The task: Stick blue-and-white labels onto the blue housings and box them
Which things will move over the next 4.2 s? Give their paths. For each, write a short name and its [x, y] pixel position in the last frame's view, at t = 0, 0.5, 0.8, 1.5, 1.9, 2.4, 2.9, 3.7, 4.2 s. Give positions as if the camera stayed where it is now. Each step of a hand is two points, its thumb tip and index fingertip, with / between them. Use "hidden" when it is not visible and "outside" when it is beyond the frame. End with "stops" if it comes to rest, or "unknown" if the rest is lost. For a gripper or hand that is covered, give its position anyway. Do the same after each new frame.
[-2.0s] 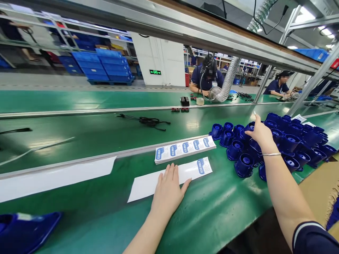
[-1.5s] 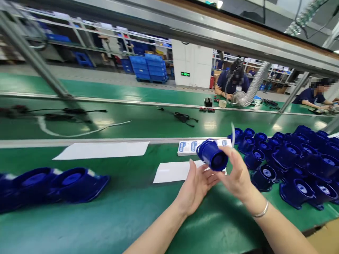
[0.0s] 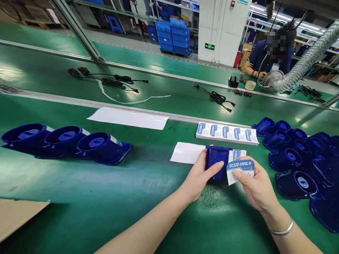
left hand: [223, 161]/[218, 146] [223, 164]/[219, 148] [222, 167]/[221, 150] [223, 168]/[222, 151] [223, 168]/[221, 151] [226, 168]/[222, 151] [228, 171]/[222, 150] [227, 171]/[221, 150] [225, 167]/[219, 150]
right hand: [234, 174]/[239, 165] [231, 175]/[237, 168] [231, 172]/[234, 168] [230, 172]/[232, 164] [230, 172]/[232, 166] [230, 172]/[234, 167] [231, 171]/[233, 166] [232, 171]/[234, 168] [231, 172]/[233, 170]

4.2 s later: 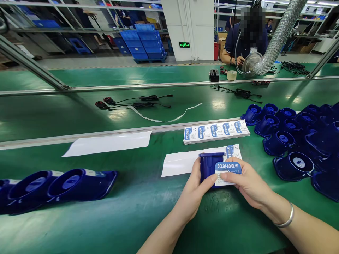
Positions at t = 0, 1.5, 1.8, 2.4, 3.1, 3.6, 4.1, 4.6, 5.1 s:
blue plastic housing: [212, 170] [205, 166] [208, 167] [213, 171] [212, 177] [211, 171] [226, 185] [227, 180] [225, 179]
blue-and-white label: [228, 173] [217, 165] [219, 168] [222, 174] [219, 184] [213, 176] [224, 190] [225, 183] [223, 180]
left hand: [216, 171]/[208, 152] [206, 164]/[204, 153] [209, 166]/[207, 153] [214, 173]/[214, 158] [208, 183]/[211, 166] [201, 167]/[214, 163] [218, 170]/[238, 184] [220, 172]/[230, 172] [233, 195]/[219, 160]
right hand: [220, 176]/[225, 171] [229, 162]/[232, 168] [227, 163]/[238, 173] [233, 163]/[242, 178] [229, 169]/[238, 184] [232, 159]/[226, 162] [238, 161]/[221, 158] [233, 157]/[232, 145] [230, 155]/[231, 144]

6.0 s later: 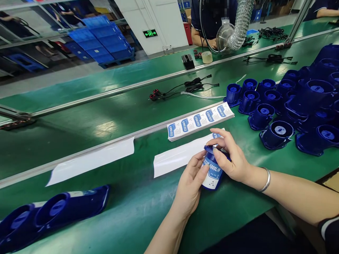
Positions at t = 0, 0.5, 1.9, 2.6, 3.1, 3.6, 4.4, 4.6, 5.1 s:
blue plastic housing: [212, 168] [209, 166] [210, 171] [209, 170] [210, 171] [212, 169] [192, 155] [138, 176] [113, 192]
blue-and-white label: [212, 173] [208, 170] [207, 177] [208, 176] [208, 176] [210, 173] [187, 151] [137, 171] [121, 176]
left hand: [209, 164]/[208, 151] [213, 168]/[207, 151] [201, 157]/[207, 155] [213, 165]/[210, 158] [217, 165]/[212, 159] [224, 183]/[214, 156] [190, 168]/[167, 157] [132, 181]/[107, 177] [122, 182]/[98, 175]
right hand: [212, 152]/[211, 132] [212, 154]/[209, 133] [211, 164]/[204, 139] [208, 160]/[197, 141] [204, 155]/[200, 138] [208, 146]/[203, 133] [224, 135]/[214, 131] [219, 140]/[211, 135] [214, 140]/[212, 131]

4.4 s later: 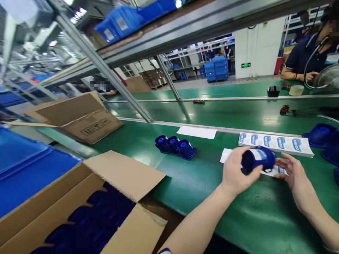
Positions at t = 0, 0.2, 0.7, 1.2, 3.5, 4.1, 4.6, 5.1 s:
blue plastic housing: [258, 160] [213, 151] [200, 151] [197, 148] stops
blue-and-white label: [258, 155] [218, 147] [209, 146] [202, 144] stops
white label backing strip: [252, 162] [252, 162] [252, 162] [250, 164] [199, 132] stops
blue-and-white label: [283, 170] [283, 170] [283, 170] [280, 176] hidden [277, 155] [291, 167] [286, 203]
blue plastic housing: hidden hidden hidden hidden outside [242, 141] [247, 154] [255, 162]
left hand: [258, 167]/[250, 149] [217, 151]/[210, 141] [212, 148]/[205, 138] [270, 185]/[270, 159] outside [232, 137]/[242, 136] [239, 148]/[250, 153] [254, 157]/[261, 158]
right hand: [296, 162]/[283, 154] [288, 163]/[278, 156] [280, 161]/[280, 153] [281, 165]/[282, 167] unknown

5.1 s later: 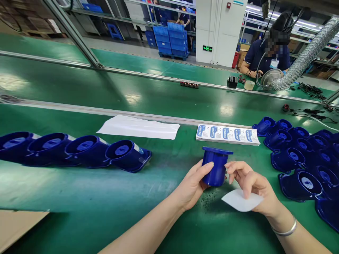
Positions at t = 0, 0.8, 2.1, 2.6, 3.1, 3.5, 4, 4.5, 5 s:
blue-and-white label: [242, 200] [248, 205] [244, 184] [235, 176] stops
left hand: [214, 162]/[220, 159] [207, 155]/[224, 168] [215, 162]/[220, 163] [222, 168]/[220, 158] [220, 169]/[220, 156] [221, 169]/[219, 156] [220, 169]/[219, 156] [219, 169]/[219, 157] [222, 171]/[219, 156]
right hand: [241, 210]/[246, 201] [249, 218]/[250, 205] [241, 186]/[247, 183] [230, 177]/[236, 175] stops

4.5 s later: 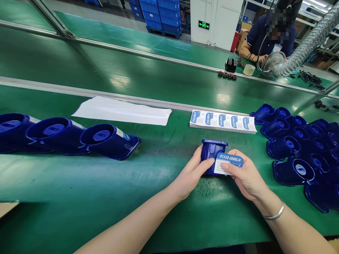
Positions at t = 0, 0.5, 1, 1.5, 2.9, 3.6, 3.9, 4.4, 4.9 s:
blue-and-white label: [228, 164] [228, 164] [228, 164] [229, 164] [225, 160] [223, 162] [222, 168] [217, 174] [213, 173]
blue plastic housing: [212, 157] [212, 157] [212, 157] [212, 158] [212, 158] [212, 158] [214, 162] [213, 166] [216, 169]
left hand: [213, 157]/[213, 145] [216, 159]/[213, 144] [220, 164]/[215, 145] [220, 163]/[215, 145] [216, 157]/[211, 141] [217, 159]/[213, 148] [217, 165]/[217, 154] [210, 168]/[215, 157] [211, 153]/[229, 168]
right hand: [223, 165]/[228, 163] [223, 164]/[228, 163] [222, 164]/[228, 163] [223, 164]/[228, 160] [232, 159]/[228, 156] [237, 157]/[242, 174] [236, 161]/[242, 177] [232, 163]/[232, 173] [248, 150]/[236, 139]

